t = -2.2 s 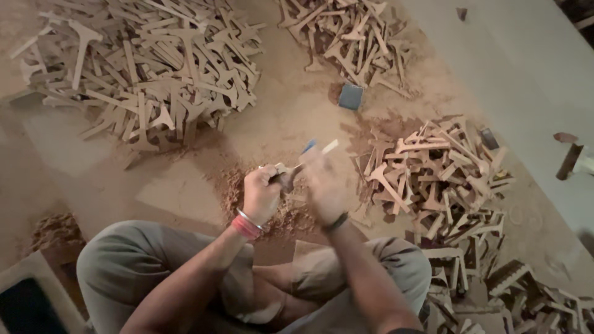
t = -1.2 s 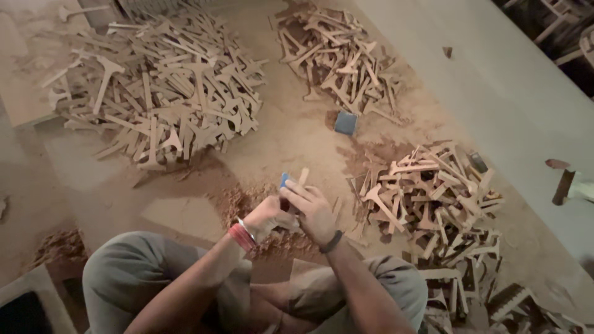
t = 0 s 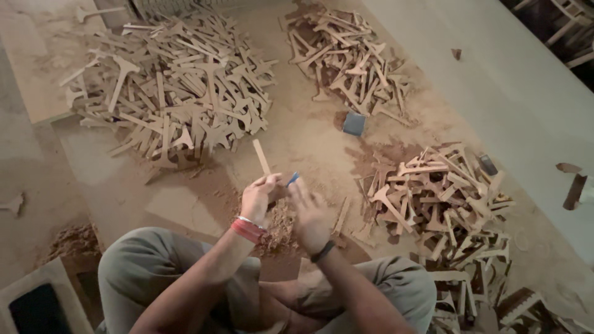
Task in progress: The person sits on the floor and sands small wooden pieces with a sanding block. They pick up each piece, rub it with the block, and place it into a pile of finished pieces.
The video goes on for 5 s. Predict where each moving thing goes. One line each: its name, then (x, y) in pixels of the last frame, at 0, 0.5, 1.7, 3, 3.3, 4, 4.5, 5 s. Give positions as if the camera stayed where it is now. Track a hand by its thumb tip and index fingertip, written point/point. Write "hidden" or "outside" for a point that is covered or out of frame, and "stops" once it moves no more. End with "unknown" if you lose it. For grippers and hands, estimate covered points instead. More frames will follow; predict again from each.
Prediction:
blue sanding block: (294, 182) (325, 170) (308, 192) (294, 193) (295, 193) (289, 191) (335, 159) (307, 178)
T-shaped wooden piece: (266, 169) (268, 168) (269, 179) (283, 190) (284, 189) (271, 171) (272, 170) (276, 164)
left hand: (274, 178)/(281, 176) (283, 177)/(285, 175) (289, 182)/(289, 181) (285, 192)/(291, 186) (289, 189)/(291, 185) (286, 176)/(290, 181) (284, 173)/(289, 177) (283, 179)/(289, 179)
right hand: (300, 206)/(295, 182) (317, 202)/(311, 172) (306, 197)/(304, 178) (304, 211)/(301, 187) (306, 210)/(301, 188) (305, 211)/(294, 191) (322, 191)/(319, 166) (321, 195)/(315, 170)

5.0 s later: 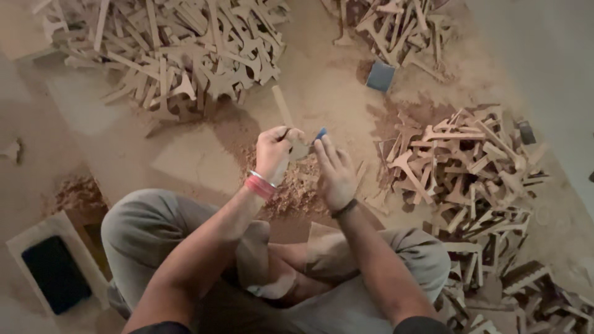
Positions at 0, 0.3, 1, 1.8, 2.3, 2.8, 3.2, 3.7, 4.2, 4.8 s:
blue sanding block: (321, 138) (308, 140) (328, 130) (331, 127) (342, 115) (323, 125) (348, 123) (367, 113) (403, 112) (344, 120)
T-shaped wooden piece: (288, 121) (293, 122) (322, 134) (303, 129) (323, 128) (333, 131) (324, 134) (329, 133) (320, 110) (291, 107)
left hand: (295, 138)/(301, 138) (300, 135)/(302, 132) (310, 158)/(313, 146) (302, 122)/(303, 115) (302, 122)/(306, 116) (306, 134)/(311, 125) (306, 132)/(307, 120) (304, 138)/(303, 128) (309, 140)/(303, 133) (310, 127)/(316, 126)
right hand: (335, 158)/(331, 131) (324, 162)/(317, 137) (339, 159)/(329, 133) (325, 138)/(327, 119) (333, 145)/(331, 116) (333, 146)/(329, 117) (348, 149)/(348, 117) (344, 144)/(345, 115) (392, 132)/(398, 105) (336, 150)/(335, 122)

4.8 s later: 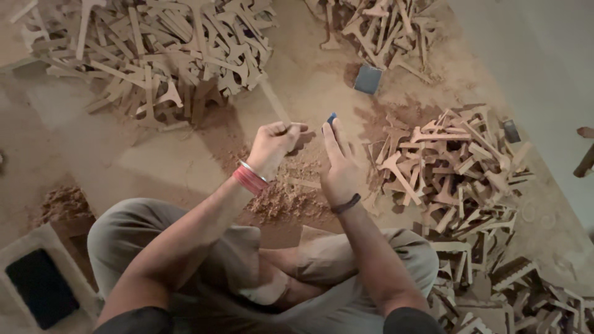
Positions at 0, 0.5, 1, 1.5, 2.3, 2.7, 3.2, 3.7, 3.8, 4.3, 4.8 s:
blue sanding block: (332, 123) (313, 127) (311, 149) (317, 121) (361, 127) (369, 127) (356, 125) (296, 133) (296, 136) (333, 125) (297, 139)
T-shaped wooden piece: (303, 183) (303, 183) (303, 183) (303, 183) (303, 183) (303, 183) (306, 170) (298, 137) (293, 141) (307, 125) (301, 146)
left hand: (299, 131)/(306, 129) (292, 127)/(302, 130) (294, 132)/(297, 132) (288, 122)/(305, 122) (188, 63)/(184, 57) (287, 168)/(289, 166) (295, 173)/(297, 165) (273, 149)/(276, 138) (269, 147)/(273, 137) (276, 143)/(283, 130) (284, 141)/(281, 137)
right hand: (326, 153)/(323, 126) (315, 160)/(304, 135) (309, 157)/(306, 131) (314, 161)/(307, 129) (363, 137)/(360, 118) (371, 138)/(368, 118) (357, 137)/(355, 118) (307, 158)/(300, 130) (303, 158)/(295, 128) (322, 151)/(321, 122) (304, 160)/(299, 132)

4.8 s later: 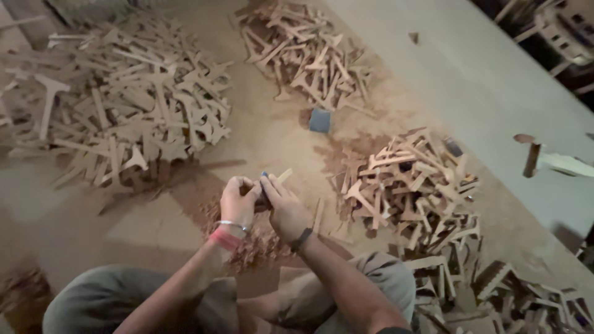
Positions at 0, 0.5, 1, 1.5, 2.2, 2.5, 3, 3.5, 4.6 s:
blue sanding block: (265, 181) (262, 177) (264, 180) (278, 167) (285, 165) (288, 166) (307, 151) (293, 161) (303, 150)
T-shaped wooden piece: (267, 186) (278, 185) (276, 175) (278, 173) (278, 180) (279, 178) (278, 172) (285, 175) (281, 180)
left hand: (256, 185)/(252, 182) (258, 188)/(260, 177) (260, 189)/(256, 178) (257, 190)/(257, 179) (260, 191)/(262, 176) (261, 198)/(265, 174) (260, 191)/(263, 189) (263, 184)/(264, 184) (257, 192)/(262, 195)
right hand: (276, 200)/(266, 174) (273, 203)/(261, 177) (284, 197)/(271, 171) (291, 195)/(277, 167) (291, 186)/(283, 167) (295, 181)/(286, 166) (297, 189)/(290, 168) (301, 186)/(291, 162) (299, 183)/(300, 159)

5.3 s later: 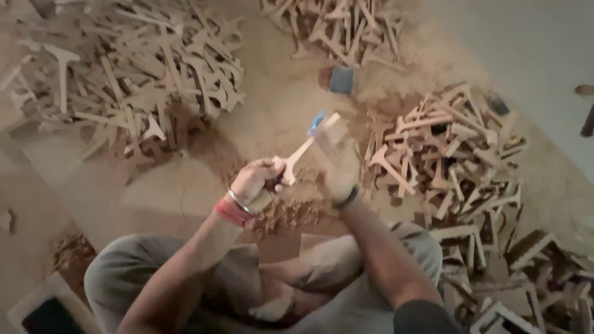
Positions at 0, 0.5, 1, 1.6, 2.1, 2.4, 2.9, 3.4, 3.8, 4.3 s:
blue sanding block: (317, 123) (334, 106) (293, 143) (304, 141) (303, 137) (294, 143) (318, 115) (295, 145) (296, 129) (325, 135)
T-shaped wooden piece: (304, 148) (303, 147) (310, 144) (310, 138) (271, 133) (279, 130) (276, 124) (278, 123) (278, 119) (290, 114)
left hand: (279, 162)/(284, 167) (277, 163)/(285, 158) (283, 159)/(286, 157) (293, 158)/(296, 156) (291, 143)/(295, 140) (295, 132)/(300, 136) (291, 125)/(298, 127) (295, 126)/(303, 123) (294, 122)/(302, 121) (302, 123)/(305, 123)
right hand: (313, 167)/(312, 139) (324, 148)/(321, 124) (336, 139)/(324, 117) (318, 162)/(308, 140) (319, 163)/(303, 140) (309, 168)/(293, 146) (320, 158)/(305, 132) (313, 163)/(297, 140) (314, 158)/(296, 134) (318, 138)/(310, 123)

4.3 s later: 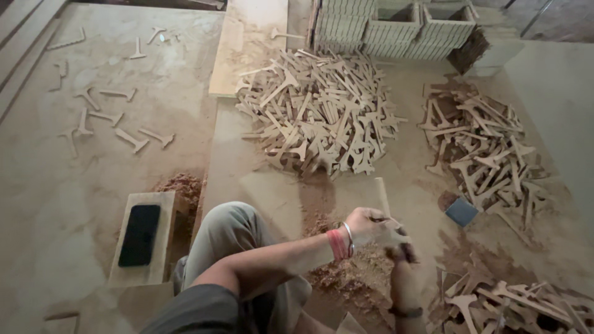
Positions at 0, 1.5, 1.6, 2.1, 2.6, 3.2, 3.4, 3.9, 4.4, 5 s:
blue sanding block: (406, 249) (405, 222) (410, 225) (404, 232) (378, 238) (431, 235) (433, 236) (419, 232) (389, 237) (379, 233)
T-shaped wooden piece: (385, 209) (374, 202) (376, 203) (377, 201) (374, 203) (371, 201) (360, 202) (364, 222) (364, 207) (395, 232)
left hand: (391, 223)/(392, 225) (387, 215)/(394, 216) (387, 215)/(394, 217) (381, 209)/(389, 214) (382, 212)/(387, 216) (379, 207)/(384, 208) (367, 210)/(371, 210) (369, 227)/(377, 229) (374, 222)/(377, 226) (368, 255)/(378, 251)
right hand: (398, 246)/(399, 229) (393, 257)/(395, 229) (395, 256)/(398, 227) (394, 258)/(395, 230) (379, 260)/(380, 227) (423, 253)/(427, 229) (418, 263)/(430, 240) (405, 263)/(413, 236) (384, 270)/(383, 239) (385, 267)/(385, 239)

